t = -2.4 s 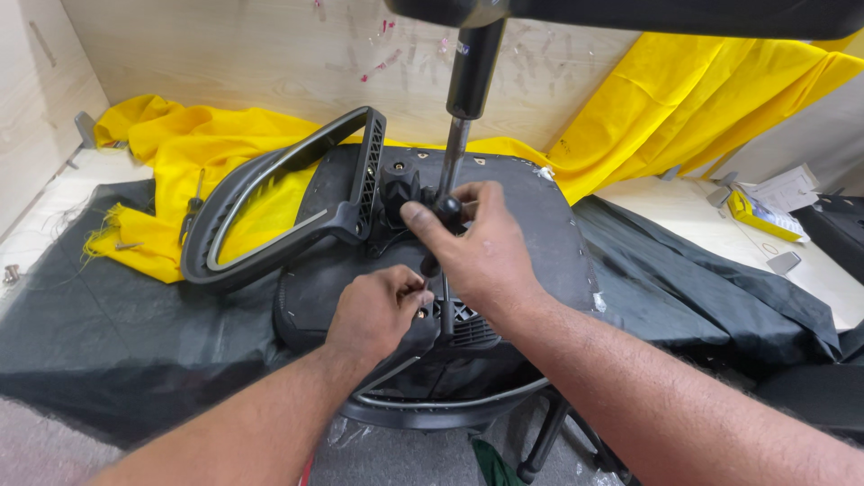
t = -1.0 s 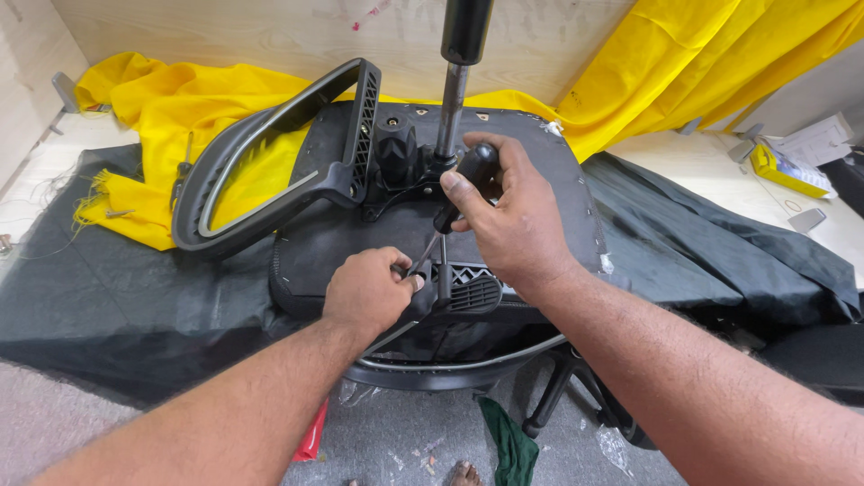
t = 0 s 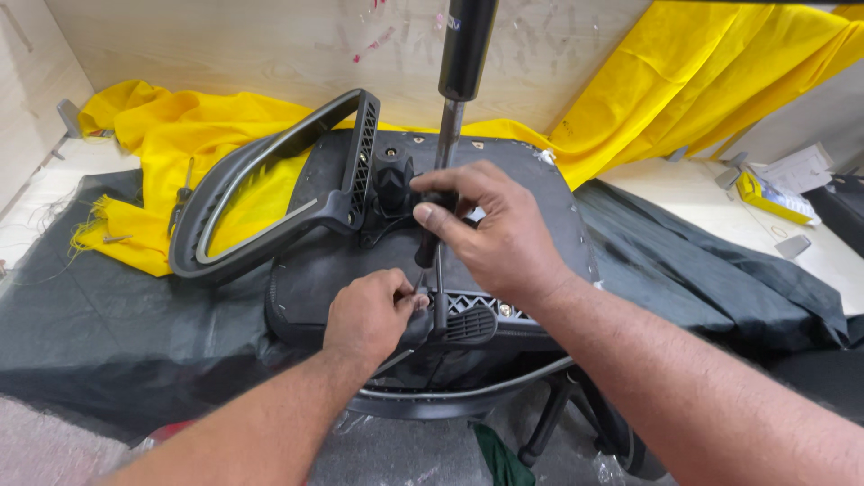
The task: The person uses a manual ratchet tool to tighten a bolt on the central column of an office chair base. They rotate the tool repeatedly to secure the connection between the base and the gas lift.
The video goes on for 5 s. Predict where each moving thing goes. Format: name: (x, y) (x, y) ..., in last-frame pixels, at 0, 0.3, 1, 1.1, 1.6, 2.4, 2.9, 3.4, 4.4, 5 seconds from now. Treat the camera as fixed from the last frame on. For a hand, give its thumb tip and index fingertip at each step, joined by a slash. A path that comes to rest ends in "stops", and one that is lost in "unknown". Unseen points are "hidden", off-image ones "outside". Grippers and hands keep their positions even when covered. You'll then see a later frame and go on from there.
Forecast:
left hand: (423, 300)/(406, 300) (418, 296)/(416, 291) (427, 297)/(415, 290) (424, 298)/(417, 286) (425, 300)/(411, 296) (421, 303)/(409, 292) (423, 292)/(414, 293) (424, 297)/(412, 299) (428, 296)/(406, 296) (425, 287)/(419, 282)
right hand: (420, 215)/(420, 181) (420, 220)/(419, 177) (427, 228)/(414, 193) (437, 219)/(418, 189) (415, 248)/(416, 189) (416, 238)/(435, 181) (427, 247)/(428, 189) (422, 255)/(421, 204) (425, 228)/(442, 185) (441, 205)/(430, 164)

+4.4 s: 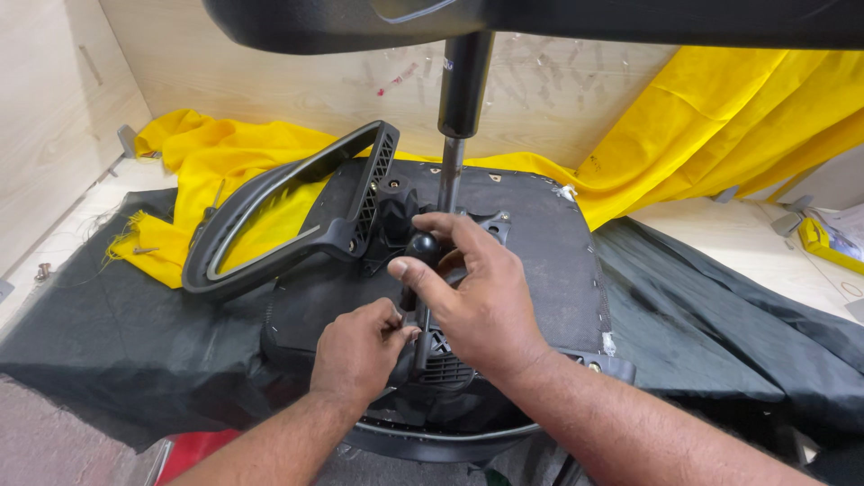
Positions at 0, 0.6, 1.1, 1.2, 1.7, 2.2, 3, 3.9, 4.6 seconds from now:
left hand: (415, 332)/(392, 331) (411, 323)/(409, 317) (411, 324)/(408, 316) (413, 323)/(409, 314) (415, 324)/(411, 316) (416, 327)/(411, 317) (416, 328)/(406, 320) stops
right hand: (396, 269)/(421, 225) (416, 246)/(410, 204) (427, 242)/(423, 204) (430, 244)/(427, 205) (432, 241)/(427, 203) (421, 257)/(430, 211) (417, 257)/(417, 213) (417, 269)/(423, 215) (418, 271)/(423, 219)

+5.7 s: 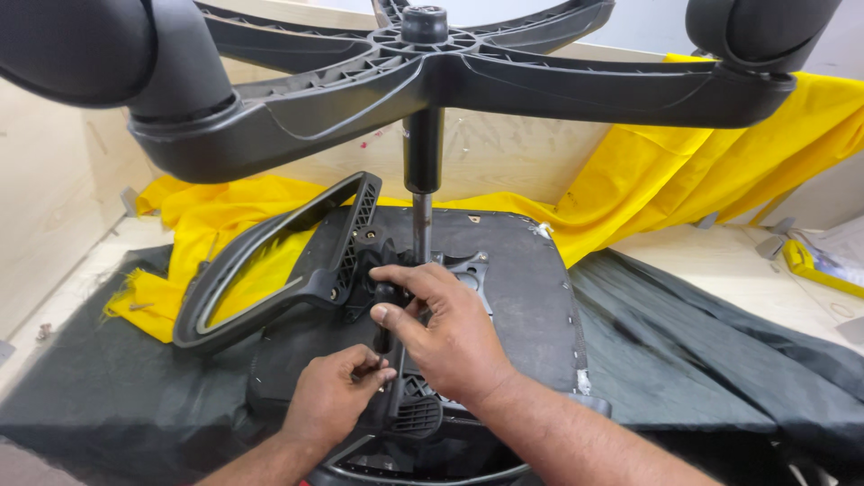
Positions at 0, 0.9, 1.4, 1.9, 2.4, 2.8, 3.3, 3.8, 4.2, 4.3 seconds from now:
right hand: (381, 316)/(378, 277) (367, 298)/(349, 281) (370, 292)/(366, 269) (377, 294)/(371, 268) (378, 293)/(375, 266) (383, 290)/(380, 263) (382, 293)/(381, 265) (374, 301)/(375, 268) stops

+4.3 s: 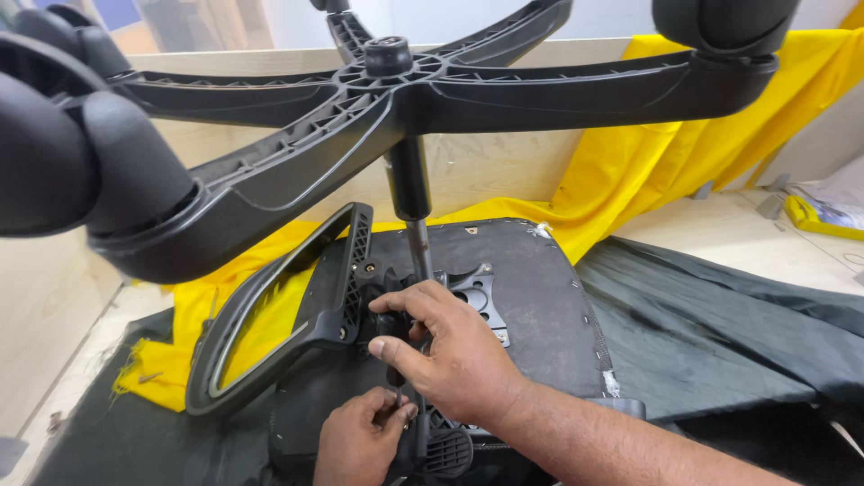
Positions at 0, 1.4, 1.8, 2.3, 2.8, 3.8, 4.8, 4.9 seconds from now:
black-handled screwdriver: (393, 359) (393, 361) (390, 353) (400, 357) (398, 362) (388, 367) (376, 370) (385, 379)
right hand: (378, 351)/(377, 310) (382, 352)/(379, 312) (380, 343)/(378, 302) (387, 348)/(388, 307) (377, 350)/(377, 320) (370, 360)/(366, 332) (344, 371)/(346, 326) (356, 362)/(359, 336)

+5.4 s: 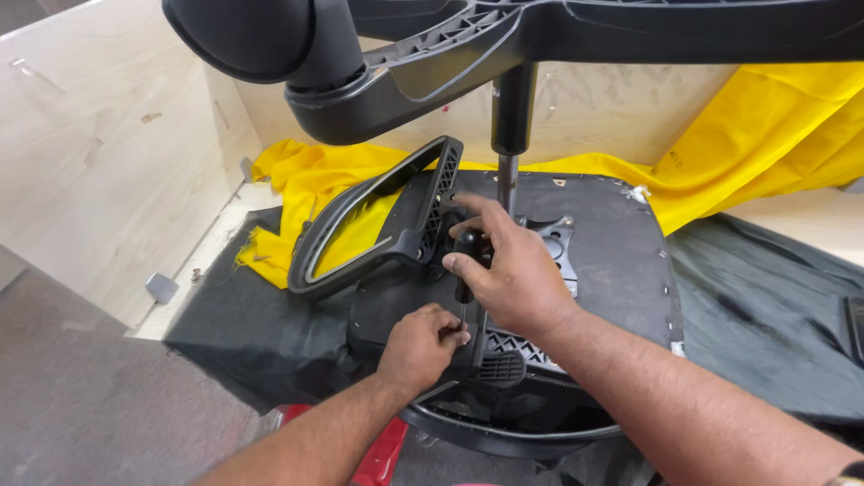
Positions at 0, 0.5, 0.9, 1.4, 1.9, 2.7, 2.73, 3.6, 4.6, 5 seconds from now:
black-handled screwdriver: (466, 274) (449, 272) (456, 269) (452, 259) (456, 267) (439, 261) (438, 260) (455, 258) (451, 272) (449, 264)
right hand: (449, 261)/(459, 202) (443, 281)/(444, 249) (440, 275)/(450, 235) (443, 266)/(453, 229) (439, 256)/(442, 235) (431, 256)/(435, 230) (432, 257)/(435, 231) (447, 247)/(448, 210) (452, 254)/(454, 229) (458, 236)/(454, 220)

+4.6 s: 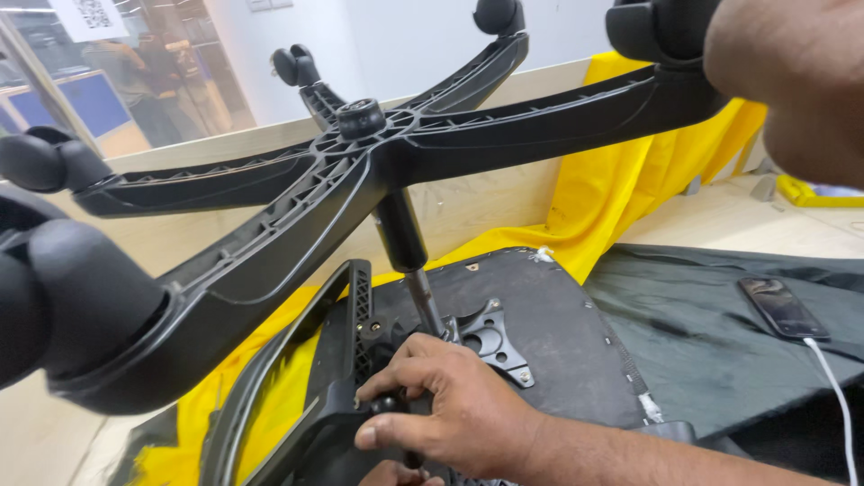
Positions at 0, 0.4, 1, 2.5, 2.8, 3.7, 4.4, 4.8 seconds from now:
black-handled screwdriver: (391, 418) (387, 409) (413, 400) (403, 422) (395, 416) (404, 418) (381, 391) (378, 419)
left hand: (423, 471)/(423, 466) (427, 457)/(429, 455) (428, 467)/(421, 467) outside/(424, 476) outside/(428, 463) (415, 467)/(415, 447) (426, 465)/(408, 452) (433, 485)/(421, 469)
right hand: (377, 441)/(372, 401) (376, 415)/(369, 389) (385, 422)/(374, 378) (383, 433)/(371, 387) (393, 426)/(368, 386) (378, 435)/(374, 371) (370, 423)/(369, 363) (374, 461)/(368, 409)

